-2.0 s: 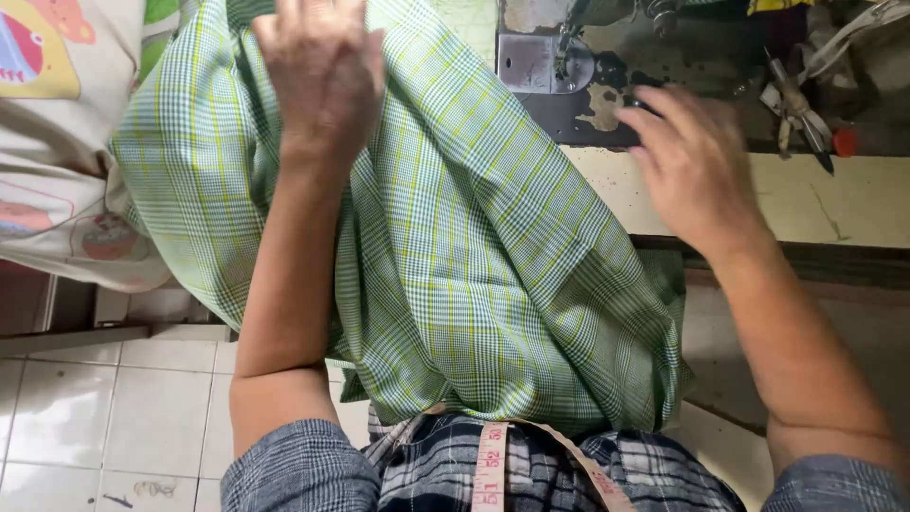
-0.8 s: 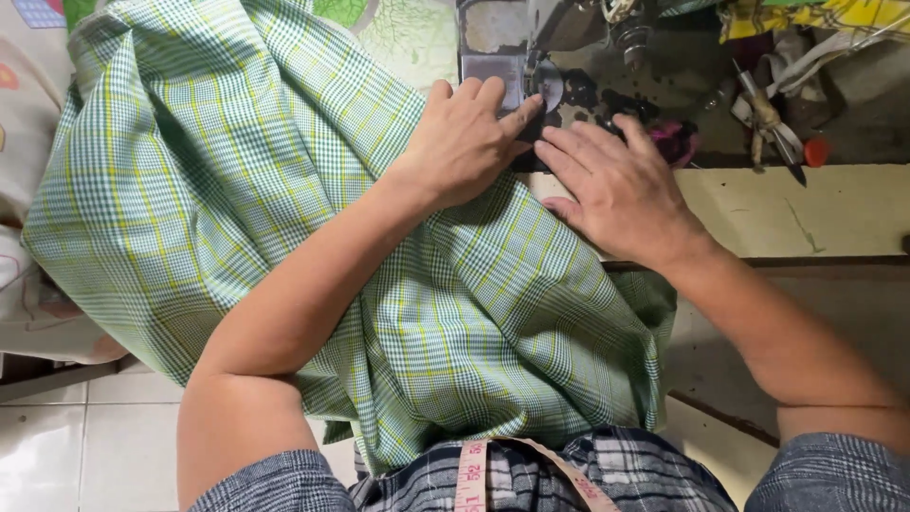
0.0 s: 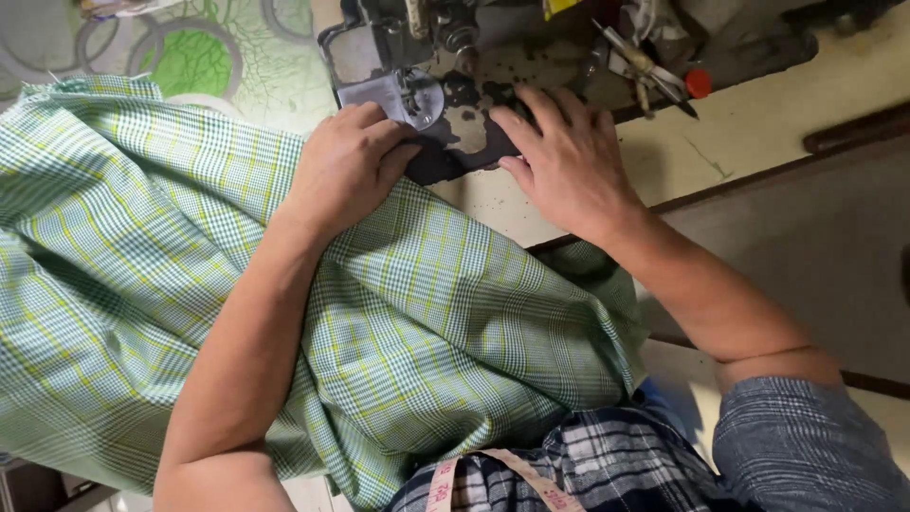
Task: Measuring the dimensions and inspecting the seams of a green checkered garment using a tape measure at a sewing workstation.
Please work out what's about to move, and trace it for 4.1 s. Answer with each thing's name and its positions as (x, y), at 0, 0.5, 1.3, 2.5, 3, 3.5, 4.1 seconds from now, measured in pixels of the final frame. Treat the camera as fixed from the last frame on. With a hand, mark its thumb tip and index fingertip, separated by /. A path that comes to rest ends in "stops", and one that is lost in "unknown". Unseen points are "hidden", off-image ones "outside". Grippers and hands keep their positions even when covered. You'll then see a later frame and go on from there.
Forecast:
green checkered garment: (320, 292) (309, 294) (336, 291) (328, 256) (420, 227) (345, 301) (308, 302)
round black magnetic seam guide: (523, 111) hidden hidden (586, 151) stops
left hand: (414, 145)/(405, 138) (417, 198)/(418, 181) unknown
right hand: (506, 161)/(501, 110) (580, 157)/(549, 147) (576, 284)/(525, 232) (659, 237)/(646, 224) outside (639, 223)/(636, 220) (635, 241)/(655, 222)

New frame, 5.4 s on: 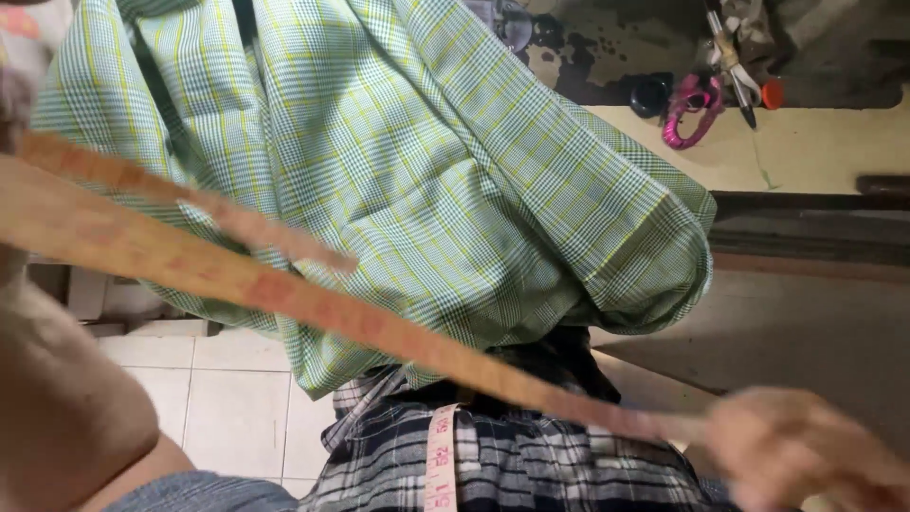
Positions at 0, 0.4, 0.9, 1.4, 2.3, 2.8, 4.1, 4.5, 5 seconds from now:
green checkered garment: (363, 178) (363, 178) (363, 178) (363, 178) (425, 192) (444, 179) (430, 201) (436, 194) (439, 191)
pink tape measure: (341, 316) (315, 448) (394, 269) (347, 353) (363, 154) (376, 140) (366, 133) (374, 129) (378, 127)
right hand: (821, 507)/(767, 481) (522, 303)/(523, 208) (496, 303)/(501, 258) (569, 237)/(575, 214) (654, 236)/(667, 209) (655, 231)/(671, 216) (662, 227)/(679, 228) (666, 201)/(675, 182) (648, 173)/(651, 164)

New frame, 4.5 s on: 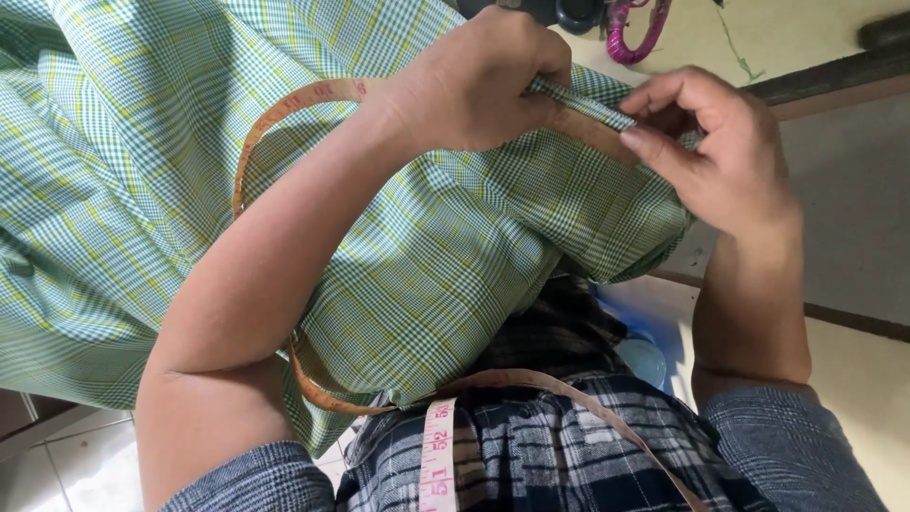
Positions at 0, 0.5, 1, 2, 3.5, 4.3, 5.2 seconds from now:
green checkered garment: (341, 235) (343, 229) (335, 244) (237, 313) (59, 380) (107, 231) (154, 168)
pink tape measure: (242, 171) (243, 170) (238, 179) (221, 260) stops
left hand: (571, 120)/(542, 100) (573, 119)/(548, 98) (539, 111)/(567, 80) (574, 192)/(562, 166) (257, 163)/(247, 165) (330, 173)/(325, 166) (361, 143)/(353, 143)
right hand: (624, 137)/(629, 111) (594, 111)/(595, 100) (595, 105)/(595, 104) (581, 169)/(584, 154) (522, 131)/(558, 78) (492, 161)/(507, 93) (512, 121)/(526, 90)

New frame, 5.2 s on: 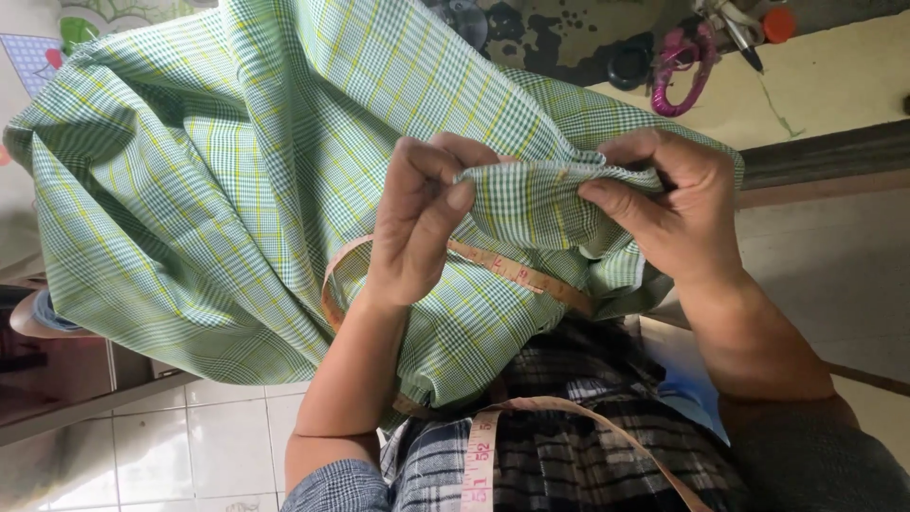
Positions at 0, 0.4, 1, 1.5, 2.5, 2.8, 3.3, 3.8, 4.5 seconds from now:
green checkered garment: (327, 192) (325, 198) (323, 193) (327, 206) (307, 220) (306, 218) (402, 228) (353, 215) (368, 209)
left hand: (463, 191)/(456, 191) (478, 160)/(476, 160) (515, 167)/(507, 157) (547, 99)/(530, 104) (660, 136)/(640, 128) (693, 98)/(659, 88) unknown
right hand: (582, 187)/(597, 163) (599, 163)/(607, 124) (644, 147)/(656, 136) (633, 137)/(654, 138) (662, 127)/(658, 128) (668, 128)/(666, 129) (683, 130)/(679, 134) (688, 132)/(684, 136) (660, 145)/(680, 147)

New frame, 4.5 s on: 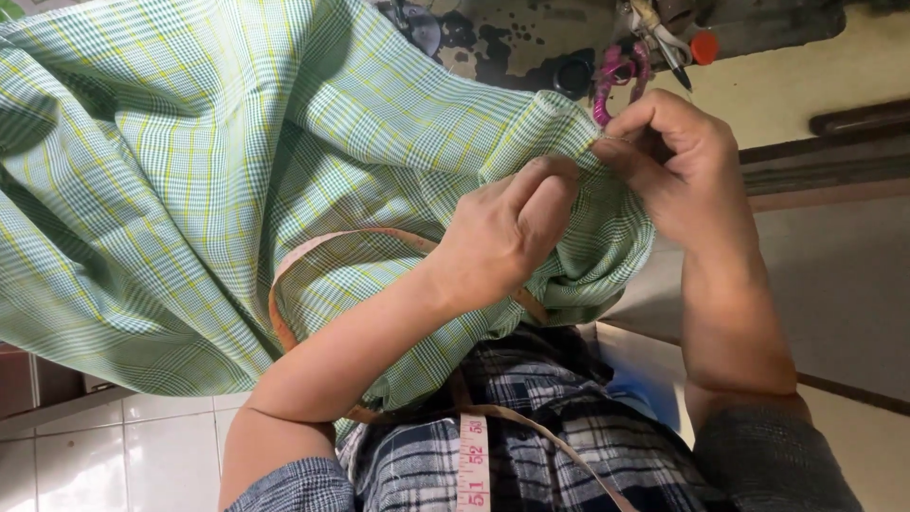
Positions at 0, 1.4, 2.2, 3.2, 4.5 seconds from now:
green checkered garment: (313, 199) (297, 189) (295, 183) (298, 207) (268, 191)
red-headed sewing pin: (580, 165) (572, 164) (564, 185) stops
left hand: (558, 188)/(564, 195) (558, 185)/(559, 197) (550, 188)/(554, 192) (493, 97)/(517, 87) (520, 150)/(519, 96)
right hand: (592, 145)/(609, 147) (594, 145)/(605, 143) (601, 159)/(594, 146) (598, 150)/(616, 131) (595, 147)/(584, 124)

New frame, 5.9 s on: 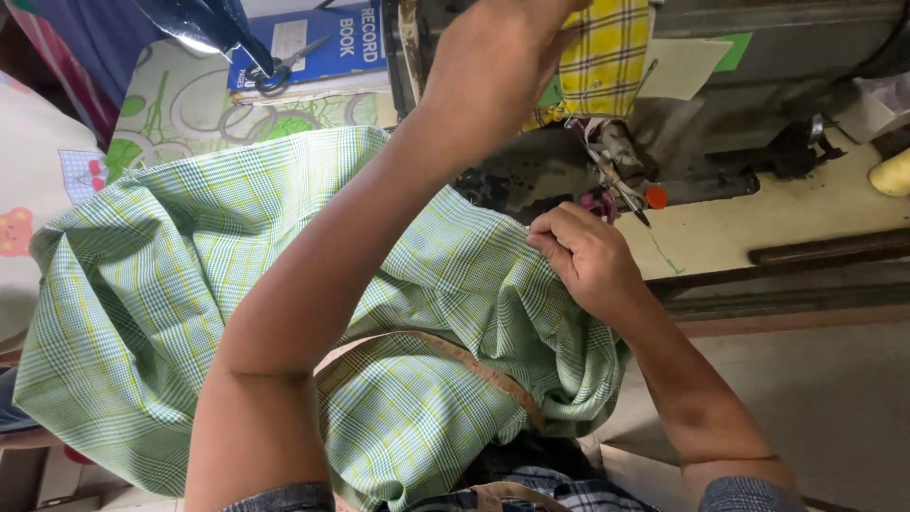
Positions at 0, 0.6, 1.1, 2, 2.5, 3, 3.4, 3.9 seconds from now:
green checkered garment: (334, 313) (348, 312) (301, 311) (298, 302) (296, 304) (298, 308) (298, 308) (287, 321)
left hand: (570, 31)/(579, 3) (573, 157)/(574, 143) (523, 297)/(527, 294) (496, 295)/(494, 296) (483, 282)/(488, 283) (481, 277)/(485, 285) stops
right hand: (532, 237)/(535, 241) (536, 232)/(539, 236) (530, 232)/(537, 232) (535, 235)/(537, 233) (522, 242)/(531, 243) (520, 246)/(529, 243) (519, 246)/(528, 243) (510, 253)/(524, 251)

